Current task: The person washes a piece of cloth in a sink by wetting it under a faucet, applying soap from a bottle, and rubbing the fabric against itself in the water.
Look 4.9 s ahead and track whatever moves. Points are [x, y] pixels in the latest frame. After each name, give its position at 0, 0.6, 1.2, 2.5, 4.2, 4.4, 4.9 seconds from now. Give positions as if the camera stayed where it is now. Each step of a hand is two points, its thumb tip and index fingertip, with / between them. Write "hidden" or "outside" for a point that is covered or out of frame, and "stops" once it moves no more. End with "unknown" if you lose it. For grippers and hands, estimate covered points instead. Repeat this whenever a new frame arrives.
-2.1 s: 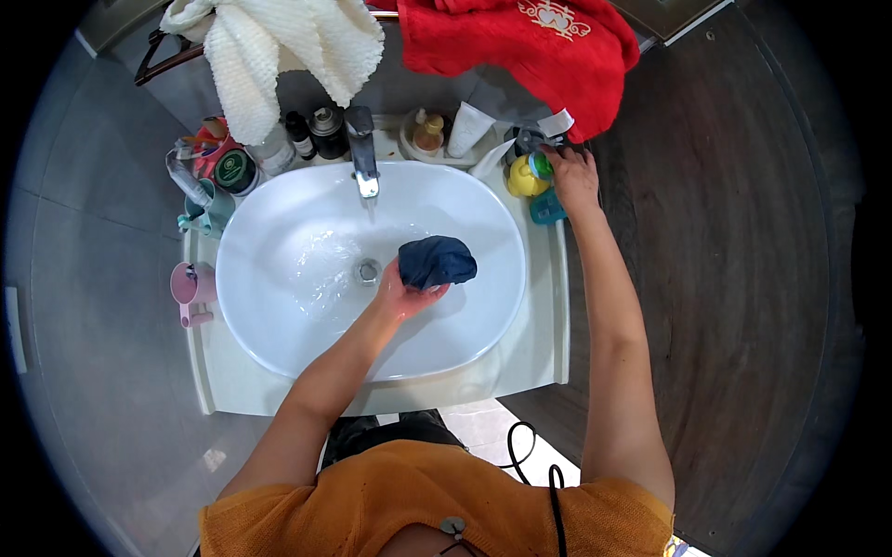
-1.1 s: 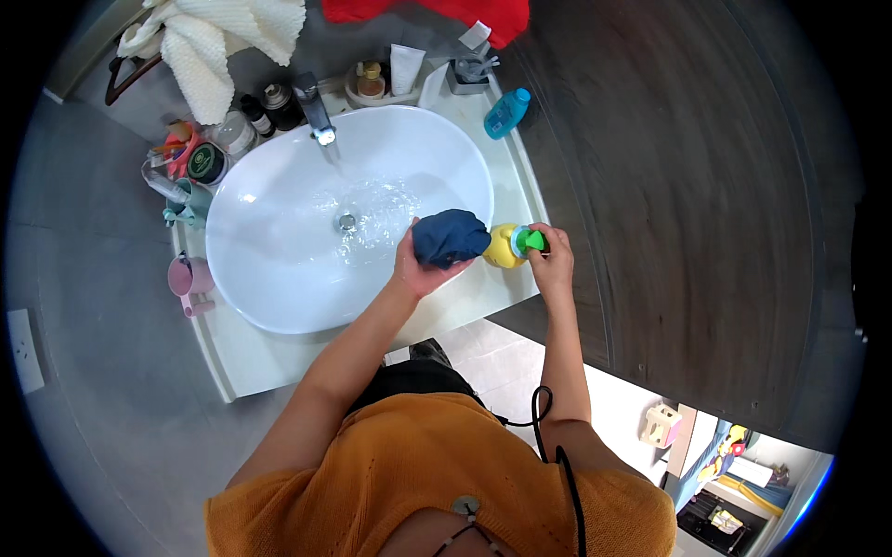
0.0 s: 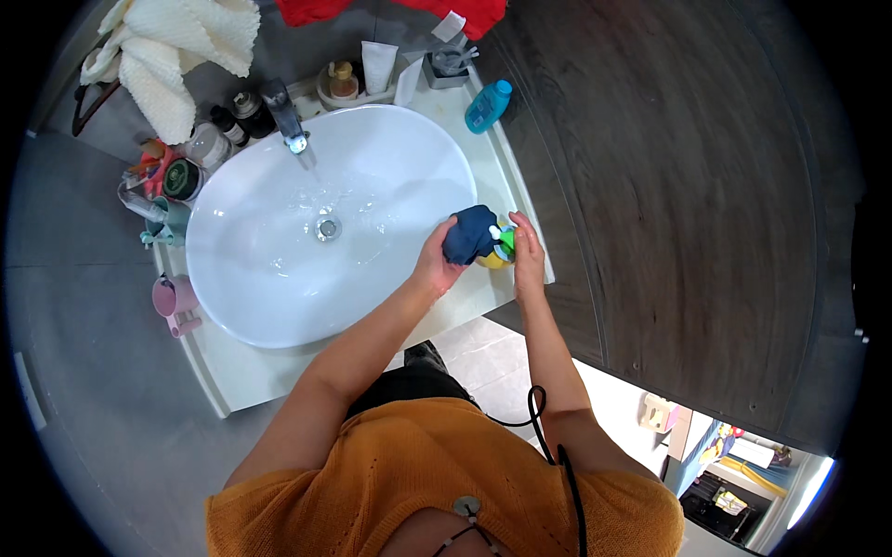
dark blue cloth: [468, 234] [458, 231] [473, 223] [294, 230] [319, 220] [300, 235] [331, 243]
yellow soap bottle with green pump: [498, 248] [500, 245] [498, 249] [507, 172] stops
left hand: [451, 217]/[467, 215] [434, 217]/[456, 212] [455, 213]/[467, 208] [269, 236]/[282, 224] [299, 215]/[311, 209] [290, 219]/[301, 213] [312, 234]/[327, 233]
right hand: [519, 229]/[511, 215] [523, 234]/[524, 215] [518, 236]/[515, 222] [436, 179]/[427, 158] [305, 199]/[311, 192] [292, 228]/[299, 224] [318, 205]/[325, 214]

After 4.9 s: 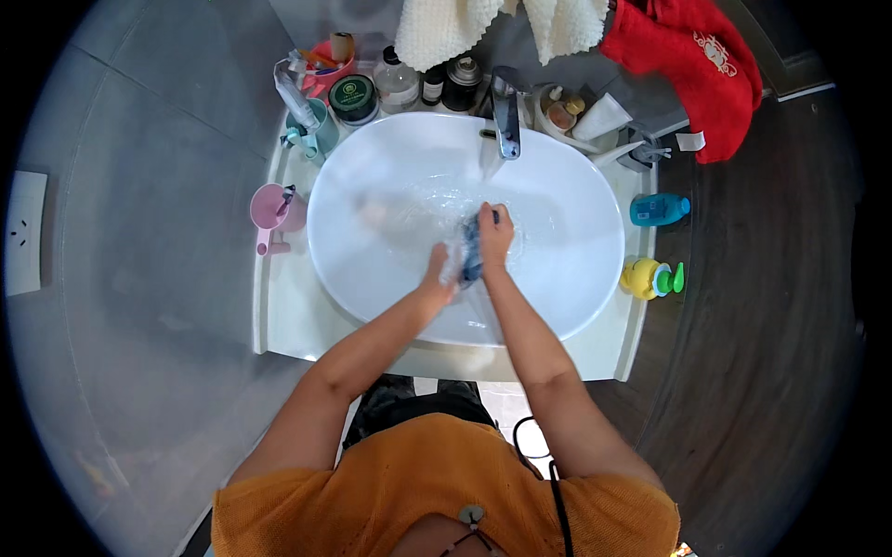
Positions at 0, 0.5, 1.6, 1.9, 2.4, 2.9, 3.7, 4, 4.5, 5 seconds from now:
dark blue cloth: [471, 252] [442, 210] [465, 241] [471, 250] [475, 253] [481, 226] [475, 229] [468, 231] [471, 239] [465, 242]
left hand: [459, 234]/[471, 241] [427, 214]/[430, 213] [453, 204]/[468, 215] [469, 210]/[480, 224] [472, 216]/[483, 227] [440, 216]/[450, 215] [443, 210]/[455, 205] [457, 198]/[479, 209] [466, 202]/[478, 210] [472, 221]/[490, 230]
right hand: [478, 210]/[478, 221] [519, 221]/[522, 214] [465, 230]/[467, 230] [480, 218]/[480, 224] [500, 224]/[479, 227] [499, 242]/[485, 216] [506, 220]/[503, 207] [479, 238]/[480, 219] [472, 230]/[479, 230] [480, 224]/[481, 224]

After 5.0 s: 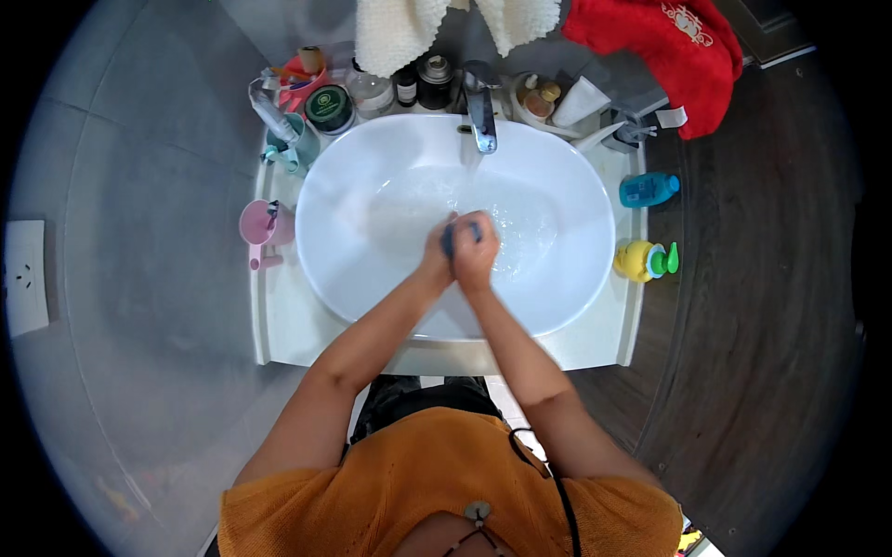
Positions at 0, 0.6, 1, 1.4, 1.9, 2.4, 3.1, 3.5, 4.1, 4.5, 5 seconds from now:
dark blue cloth: [453, 240] [470, 228] [459, 240] [465, 229] [485, 224] [479, 239] [473, 226] [469, 217] [421, 248] [463, 240] [440, 216]
left hand: [460, 217]/[478, 225] [423, 213]/[441, 224] [444, 203]/[457, 204] [430, 208]/[436, 195] [447, 212]/[473, 212] [463, 207]/[479, 214] [448, 225]/[448, 211] [445, 225]/[440, 208] [429, 204]/[443, 206] [457, 214]/[461, 224] [396, 206]/[409, 202]
right hand: [466, 220]/[467, 220] [474, 235]/[487, 228] [487, 251]/[494, 226] [490, 233]/[492, 206] [512, 204]/[511, 189] [489, 204]/[490, 207] [495, 226]/[502, 207] [475, 228]/[489, 208] [409, 269]/[423, 249] [476, 221]/[480, 222] [465, 245]/[469, 216]

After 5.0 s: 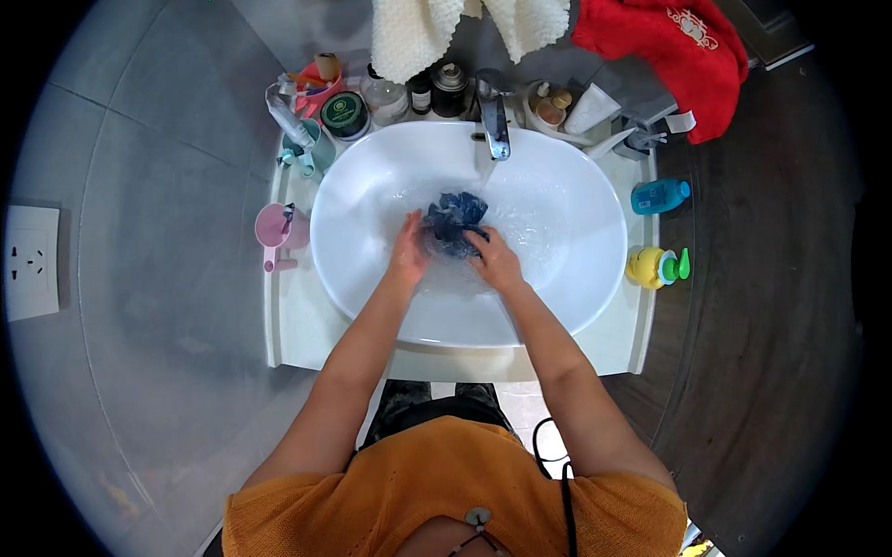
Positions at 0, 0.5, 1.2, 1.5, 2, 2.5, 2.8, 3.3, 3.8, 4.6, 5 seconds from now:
dark blue cloth: [453, 223] [442, 244] [465, 226] [461, 228] [445, 233] [460, 245] [437, 223] [424, 221] [418, 237] [455, 223] [454, 196]
left hand: [410, 213]/[422, 209] [434, 208]/[448, 212] [440, 221]/[437, 210] [450, 242]/[449, 215] [423, 221]/[438, 222] [444, 223]/[457, 224] [413, 205]/[418, 210] [395, 205]/[399, 212] [386, 205]/[390, 215] [427, 200]/[441, 201] [381, 176]/[387, 179]
right hand: [477, 252]/[481, 223] [443, 256]/[445, 246] [495, 237]/[498, 221] [479, 243]/[482, 216] [461, 230]/[466, 220] [468, 214]/[469, 208] [495, 138]/[499, 108] [490, 211]/[492, 186] [466, 267]/[468, 243] [460, 261]/[464, 239] [537, 231]/[536, 218]

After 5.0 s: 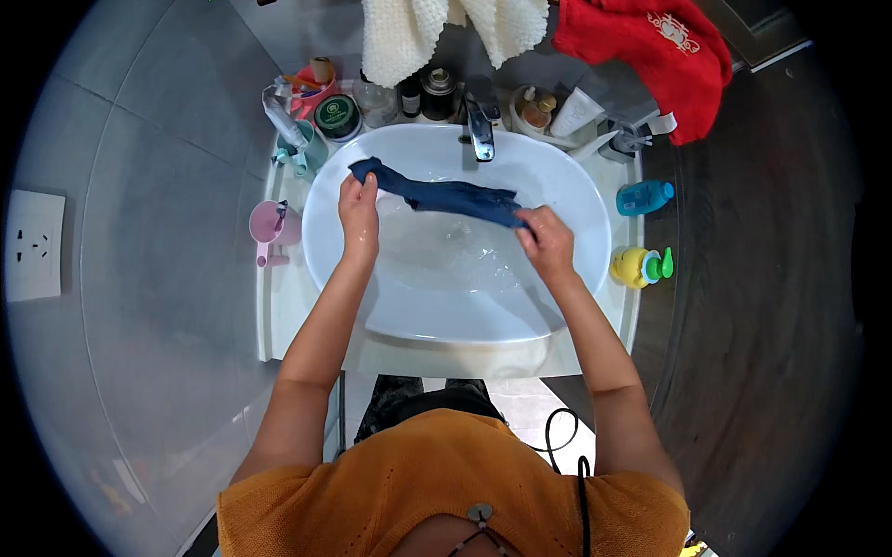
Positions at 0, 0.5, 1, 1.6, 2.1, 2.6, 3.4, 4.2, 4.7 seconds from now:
dark blue cloth: [440, 196] [451, 238] [451, 239] [436, 242] [454, 242] [465, 242] [464, 244] [429, 241] [451, 254]
left hand: [371, 176]/[377, 179] [420, 252]/[413, 206] [414, 247]/[414, 211] [417, 206]/[437, 216] [441, 223]/[451, 229] [421, 251]/[418, 226] [385, 227]/[395, 213] [408, 222]/[426, 224] [442, 227]/[449, 229]
right hand: [520, 230]/[520, 218] [479, 265]/[482, 223] [492, 256]/[490, 231] [428, 257]/[445, 236] [459, 218]/[470, 209] [511, 249]/[517, 224] [538, 231]/[538, 227] [443, 269]/[433, 234] [458, 228]/[462, 233]

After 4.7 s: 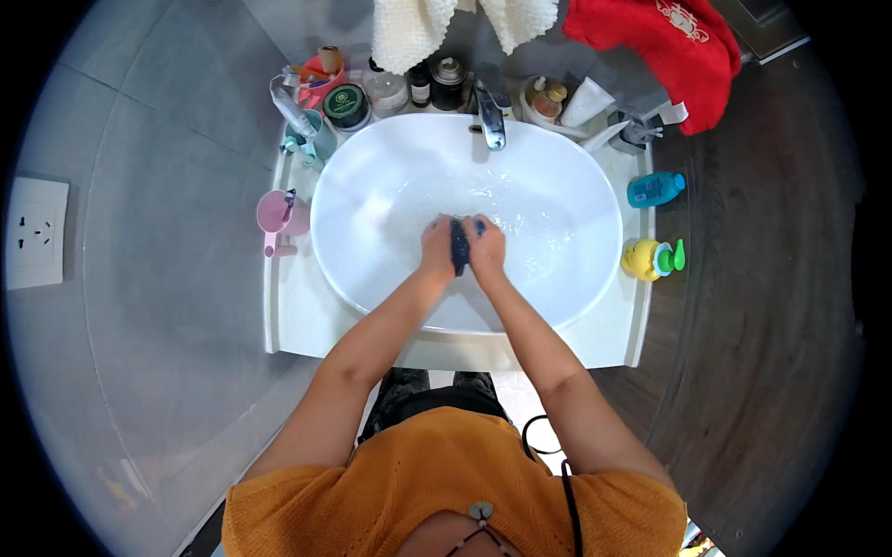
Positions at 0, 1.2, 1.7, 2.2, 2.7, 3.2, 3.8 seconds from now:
dark blue cloth: [460, 245] [451, 221] [434, 247] [431, 233] [468, 231] [467, 233] [469, 206]
left hand: [451, 218]/[458, 220] [418, 222]/[415, 222] [434, 222]/[432, 227] [411, 233]/[411, 223] [411, 221]/[414, 211] [402, 235]/[391, 232] [375, 227]/[368, 212]
right hand: [466, 219]/[471, 224] [528, 232]/[528, 229] [462, 233]/[464, 225] [489, 212]/[488, 206] [521, 226]/[525, 221] [528, 221]/[526, 215] [561, 236]/[555, 229]

